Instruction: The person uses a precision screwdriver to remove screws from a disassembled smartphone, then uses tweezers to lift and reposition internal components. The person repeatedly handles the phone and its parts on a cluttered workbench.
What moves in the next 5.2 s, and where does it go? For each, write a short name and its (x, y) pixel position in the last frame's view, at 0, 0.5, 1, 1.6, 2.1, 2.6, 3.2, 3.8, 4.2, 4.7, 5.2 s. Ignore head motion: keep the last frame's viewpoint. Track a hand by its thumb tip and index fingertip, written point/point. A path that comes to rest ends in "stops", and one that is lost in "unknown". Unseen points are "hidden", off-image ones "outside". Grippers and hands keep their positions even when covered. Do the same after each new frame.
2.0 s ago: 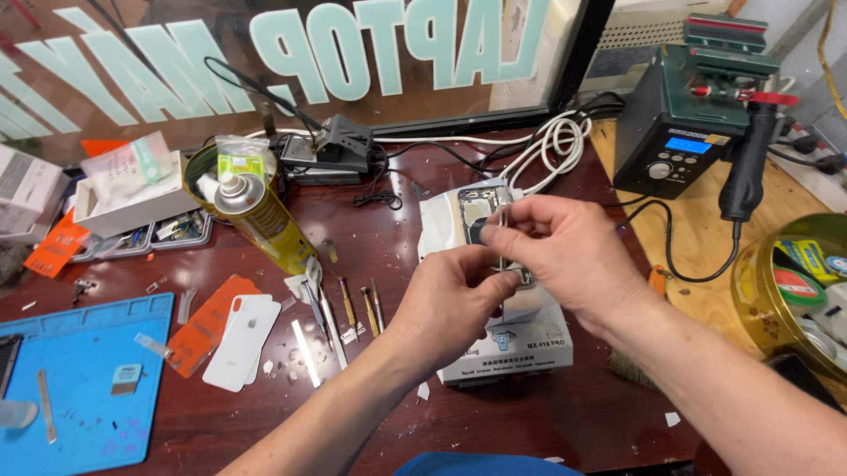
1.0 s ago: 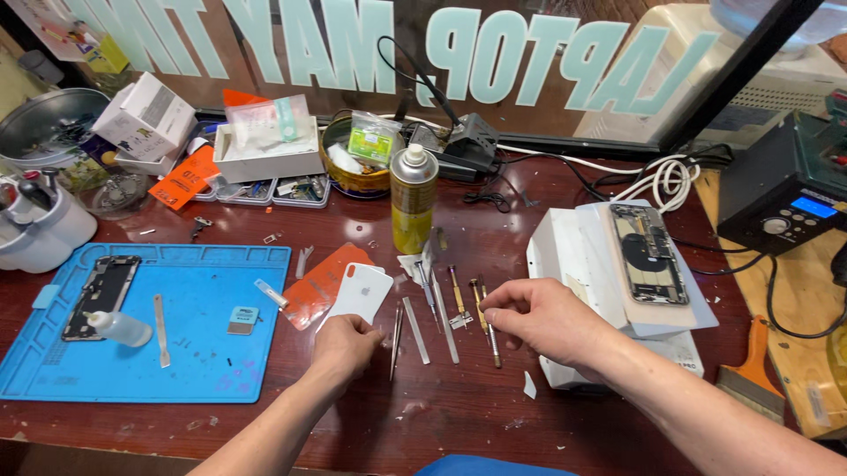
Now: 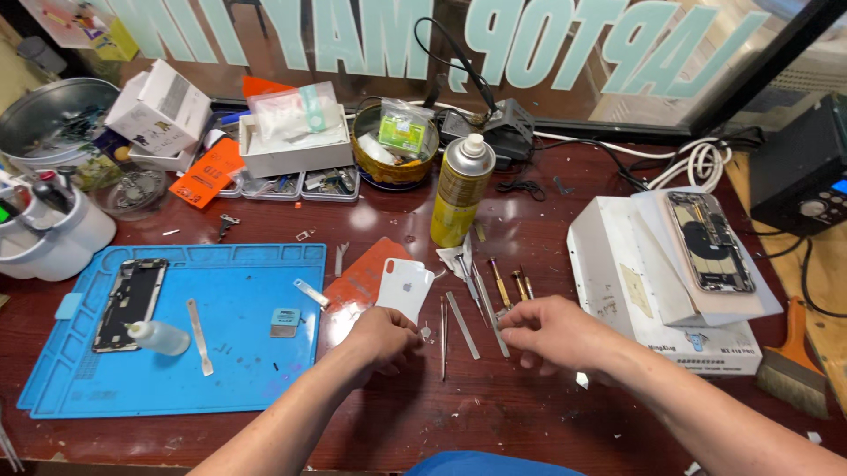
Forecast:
small phone flex cable component: (228, 226) (228, 226) (228, 226) (228, 226) (230, 220) (320, 222) (498, 225) (711, 194) (720, 203) (708, 203) (704, 206)
left hand: (414, 342)/(417, 342) (620, 295)/(613, 274) (698, 272)/(676, 255) (439, 233)/(438, 241) (228, 239)/(221, 234) (235, 224)/(234, 227) (480, 244)/(480, 248) (685, 200)/(673, 200) (694, 205)/(677, 208) (697, 212)/(684, 217) (698, 218)/(672, 203)
right hand: (501, 334)/(500, 333) (752, 259)/(739, 240) (750, 243)/(737, 220) (459, 234)/(452, 223) (384, 252)/(381, 250) (392, 262)/(391, 259) (506, 270)/(494, 270) (764, 239)/(743, 234) (735, 220)/(718, 222) (688, 207)/(681, 218) (692, 207)/(683, 212)

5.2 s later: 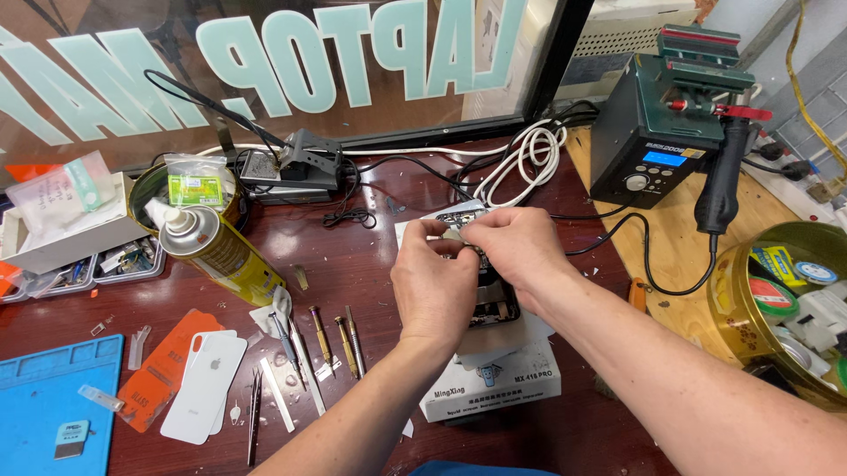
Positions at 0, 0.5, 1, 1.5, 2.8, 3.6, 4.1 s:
small phone flex cable component: (454, 235) (448, 234) (452, 214) (451, 215) (453, 211) stops
left hand: (459, 245)/(439, 230) (418, 218)/(414, 209) (437, 222)/(431, 212) (440, 220)/(438, 214) stops
right hand: (463, 230)/(461, 234) (467, 237)/(469, 233) (469, 237)/(472, 234) (463, 238)/(475, 228) (473, 220)/(476, 223) (465, 235)/(466, 222) (463, 238)/(464, 221)

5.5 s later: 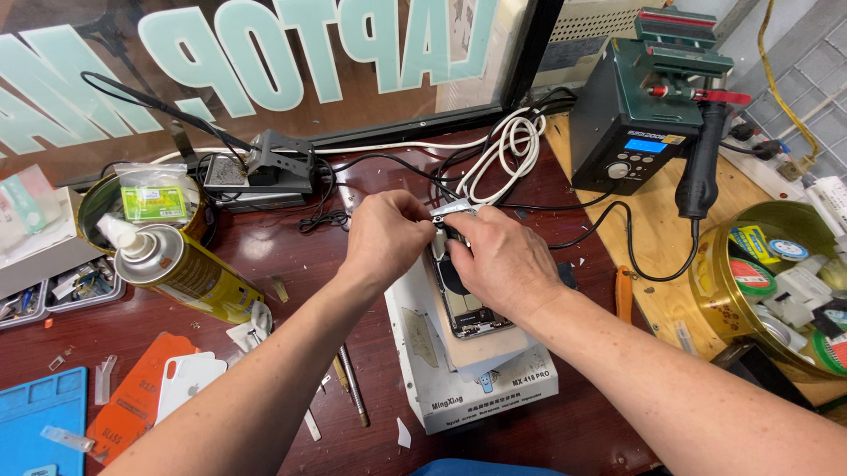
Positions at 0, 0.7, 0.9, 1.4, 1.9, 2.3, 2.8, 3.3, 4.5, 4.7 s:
left hand: (428, 226)/(427, 220) (427, 221)/(426, 217) (427, 223)/(426, 211) (427, 221)/(429, 215) (426, 221)/(428, 216) (430, 219)/(422, 209) (448, 250)/(448, 236) stops
right hand: (455, 246)/(452, 221) (453, 245)/(452, 222) (454, 246)/(452, 222) (452, 242)/(452, 223) (494, 234)/(491, 225) (483, 228)/(479, 217) (476, 246)/(462, 230) (475, 253)/(461, 232) (488, 260)/(477, 237) (485, 261)/(472, 238)

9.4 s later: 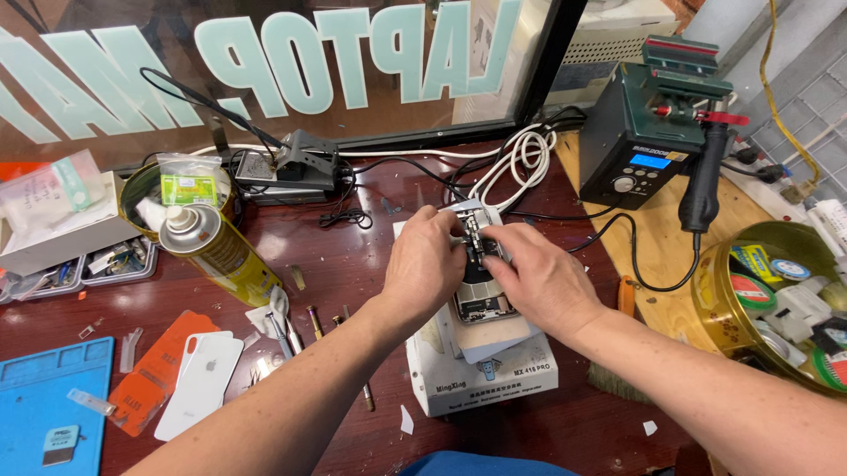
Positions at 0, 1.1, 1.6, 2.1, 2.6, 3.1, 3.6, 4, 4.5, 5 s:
opened smartphone chassis: (478, 264) (478, 264) (476, 266) (484, 251) (531, 243) (487, 268) (370, 297) (373, 313) (402, 293) (416, 244)
left hand: (453, 249)/(456, 237) (438, 239)/(436, 231) (437, 261)/(433, 250) (460, 234)/(454, 222) (511, 210)/(519, 185) (490, 223)/(477, 194) (366, 252)/(370, 221) (366, 257)/(379, 222) (397, 257)/(405, 216) (394, 234)/(381, 211)
right hand: (489, 264)/(488, 235) (491, 261)/(497, 243) (497, 257)/(499, 246) (516, 237)/(503, 232) (552, 195)/(526, 169) (508, 219)/(484, 169) (405, 240)/(403, 202) (394, 251)/(387, 223) (417, 253)/(415, 224) (458, 256)/(463, 221)

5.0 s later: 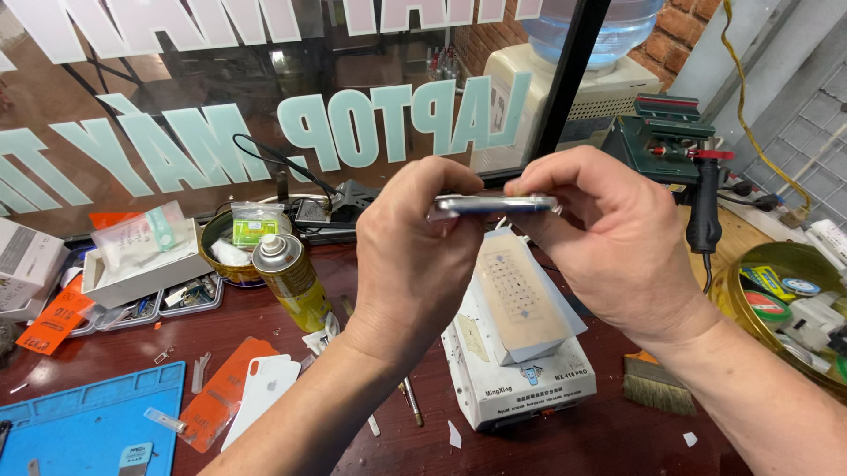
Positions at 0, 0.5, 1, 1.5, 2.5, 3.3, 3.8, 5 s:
opened smartphone chassis: (496, 205) (516, 197) (508, 198) (508, 195) (497, 236) (490, 277) stops
left hand: (474, 210)/(467, 192) (474, 215)/(474, 200) (482, 212)/(465, 204) (481, 213)/(460, 210) (484, 222)/(480, 201) (489, 250)/(479, 229) (486, 257)/(478, 241) (483, 255)/(475, 236)
right hand: (520, 218)/(523, 191) (541, 220)/(550, 195) (520, 235)/(533, 212) (518, 237)/(535, 217) (523, 208)/(520, 164) (497, 242)/(490, 226) (496, 255)/(487, 232) (491, 257)/(480, 220)

